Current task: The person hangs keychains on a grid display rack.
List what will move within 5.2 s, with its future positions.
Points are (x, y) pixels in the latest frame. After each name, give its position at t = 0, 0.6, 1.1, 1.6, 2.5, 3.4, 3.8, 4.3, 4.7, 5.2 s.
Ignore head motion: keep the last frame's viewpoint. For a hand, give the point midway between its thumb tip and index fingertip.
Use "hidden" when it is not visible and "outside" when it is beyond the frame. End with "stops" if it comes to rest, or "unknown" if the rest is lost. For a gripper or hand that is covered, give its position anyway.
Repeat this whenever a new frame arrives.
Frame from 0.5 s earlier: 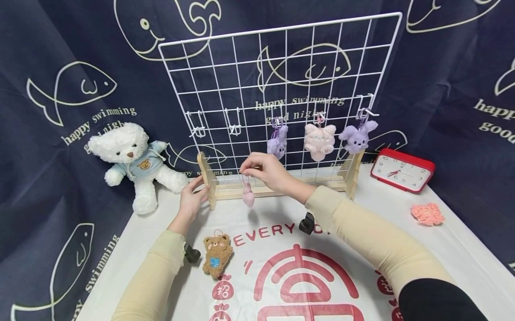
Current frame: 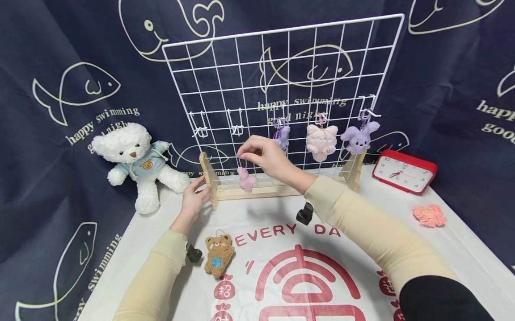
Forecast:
small pink plush keychain: (247, 181) (240, 171) (239, 164) (241, 163) (240, 158) stops
right hand: (242, 156) (237, 142) (235, 133) (236, 131) (245, 126) (230, 192) (224, 219) (221, 231) stops

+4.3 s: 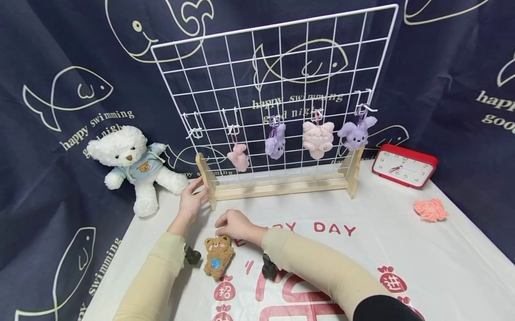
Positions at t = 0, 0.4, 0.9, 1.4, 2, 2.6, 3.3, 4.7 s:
brown bear plush keychain: (218, 256) (218, 256) (218, 256) (218, 255) (221, 249) (215, 224) (207, 208) (198, 168)
right hand: (219, 231) (221, 235) (222, 233) (217, 228) (213, 219) (208, 208) (199, 187) (188, 134)

